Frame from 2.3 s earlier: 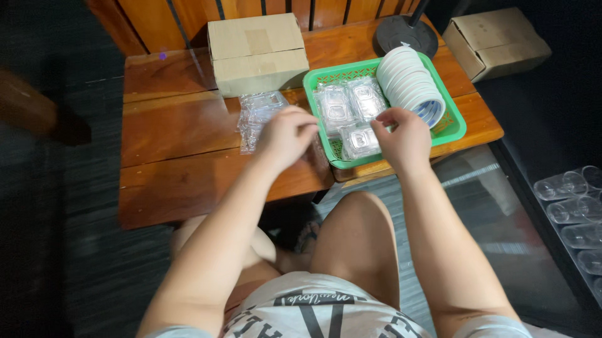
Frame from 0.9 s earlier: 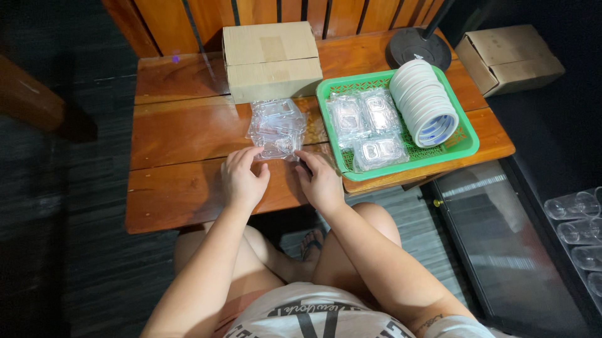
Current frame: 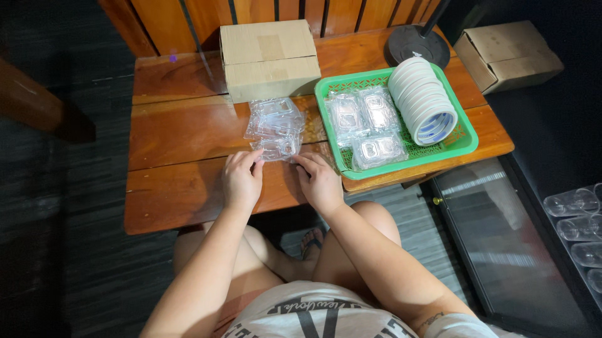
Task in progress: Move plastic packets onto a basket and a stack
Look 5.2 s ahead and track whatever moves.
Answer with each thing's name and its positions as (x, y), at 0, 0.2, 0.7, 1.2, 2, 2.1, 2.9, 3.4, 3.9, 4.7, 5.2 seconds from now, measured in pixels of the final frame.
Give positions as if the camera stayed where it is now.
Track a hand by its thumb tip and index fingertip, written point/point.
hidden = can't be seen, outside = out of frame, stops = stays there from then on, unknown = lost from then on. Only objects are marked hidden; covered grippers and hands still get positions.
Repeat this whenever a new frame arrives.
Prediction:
clear plastic packet: (276, 148) (277, 148) (281, 149) (278, 169) (377, 120) (383, 114) (380, 107) stops
left hand: (261, 162)/(262, 152) (267, 165)/(263, 154) (268, 160)/(266, 159) (260, 152)/(259, 154) (366, 102)/(359, 90) (367, 95)/(366, 89) (363, 89)/(364, 94) (333, 93)/(334, 88) (252, 133)/(250, 131) (272, 151)/(267, 132) (273, 152)/(267, 132)
right hand: (298, 168)/(293, 159) (298, 169)/(291, 161) (295, 169)/(293, 156) (288, 168)/(290, 158) (387, 136)/(391, 131) (392, 131)/(395, 125) (385, 126)/(382, 119) (393, 121)/(391, 112) (305, 149)/(305, 140) (297, 147)/(299, 122) (297, 145)/(300, 121)

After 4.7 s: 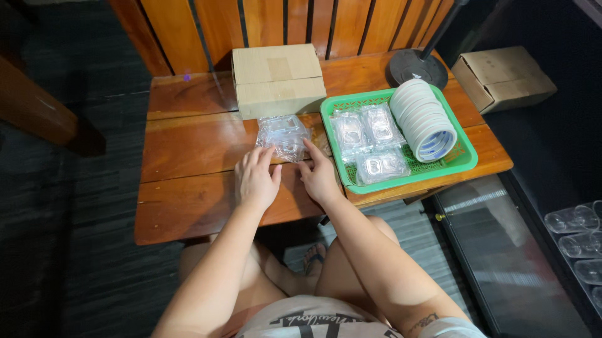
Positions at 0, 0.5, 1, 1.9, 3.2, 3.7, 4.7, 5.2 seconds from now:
clear plastic packet: (284, 145) (284, 145) (284, 145) (290, 145) (389, 150) (389, 162) stops
left hand: (279, 167)/(274, 149) (279, 168)/(274, 149) (280, 162)/(277, 147) (286, 140)/(281, 131) (372, 159)/(368, 146) (371, 165)/(369, 165) (260, 154)/(258, 151) (267, 161)/(263, 146)
right hand: (302, 163)/(305, 140) (303, 162)/(306, 139) (302, 164)/(301, 143) (300, 170)/(312, 146) (401, 154)/(408, 131) (398, 161)/(394, 150) (300, 181)/(296, 163) (293, 173)/(297, 156)

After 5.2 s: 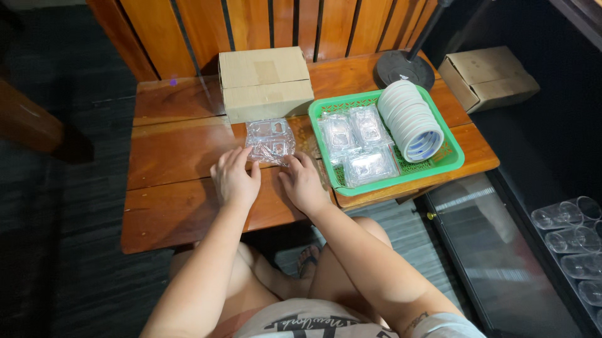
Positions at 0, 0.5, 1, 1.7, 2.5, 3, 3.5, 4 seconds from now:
clear plastic packet: (270, 149) (270, 149) (268, 156) (273, 157) (313, 143) (363, 122) (371, 120) (369, 120)
left hand: (256, 164)/(251, 149) (252, 170)/(254, 151) (251, 167)/(252, 151) (268, 157)/(252, 149) (317, 164)/(328, 155) (354, 135)/(348, 116) (364, 130)/(360, 116) (367, 135)/(359, 126)
right hand: (282, 175)/(285, 158) (284, 175)/(283, 159) (284, 176)/(283, 162) (284, 176)/(283, 166) (336, 153)/(333, 153) (377, 138)/(384, 132) (378, 135)/(383, 126) (374, 134)/(375, 125)

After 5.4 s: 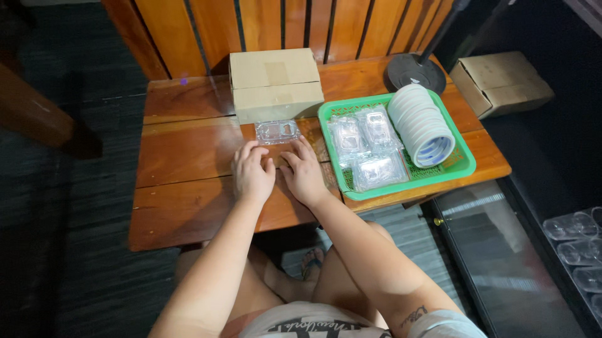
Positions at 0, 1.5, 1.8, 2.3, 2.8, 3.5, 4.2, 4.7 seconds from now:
clear plastic packet: (277, 131) (272, 144) (282, 148) (378, 169) (405, 170) (430, 175) stops
left hand: (269, 160)/(266, 153) (267, 157)/(247, 132) (276, 161)/(267, 137) (360, 164)/(355, 142) (371, 154)/(368, 147) (371, 169)/(365, 160) (441, 221)/(412, 179) (430, 223)/(407, 188)
right hand: (283, 167)/(283, 153) (279, 172)/(271, 151) (291, 176)/(289, 146) (397, 164)/(405, 150) (408, 163)/(407, 156) (423, 155)/(427, 149) (461, 148)/(461, 143) (470, 172)/(475, 164)

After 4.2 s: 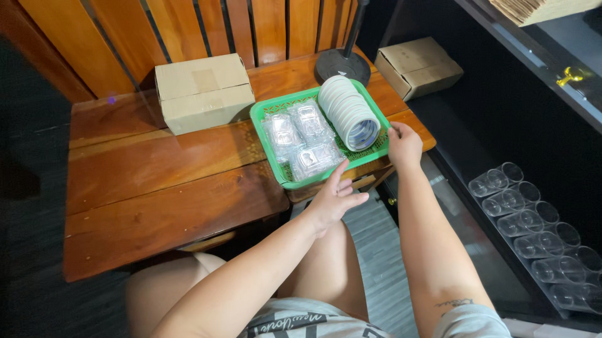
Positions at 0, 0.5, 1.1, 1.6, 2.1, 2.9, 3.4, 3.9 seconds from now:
green plastic basket: (322, 133) (335, 138) (351, 150) (357, 154) (353, 151) (351, 150) (368, 152) (417, 145)
left hand: (369, 196)/(344, 163) (363, 201)/(342, 173) (348, 202)/(329, 177) (327, 194)/(318, 177) (310, 194)/(302, 187) (305, 184)/(288, 178) (317, 172)/(303, 165) (362, 155)/(349, 139)
right hand: (391, 130)/(391, 125) (400, 150)/(404, 142) (391, 204)/(393, 202) (338, 223)/(331, 225) (388, 229)/(381, 223) (381, 208)/(387, 212) (373, 221)/(379, 227) (404, 208)/(412, 221)

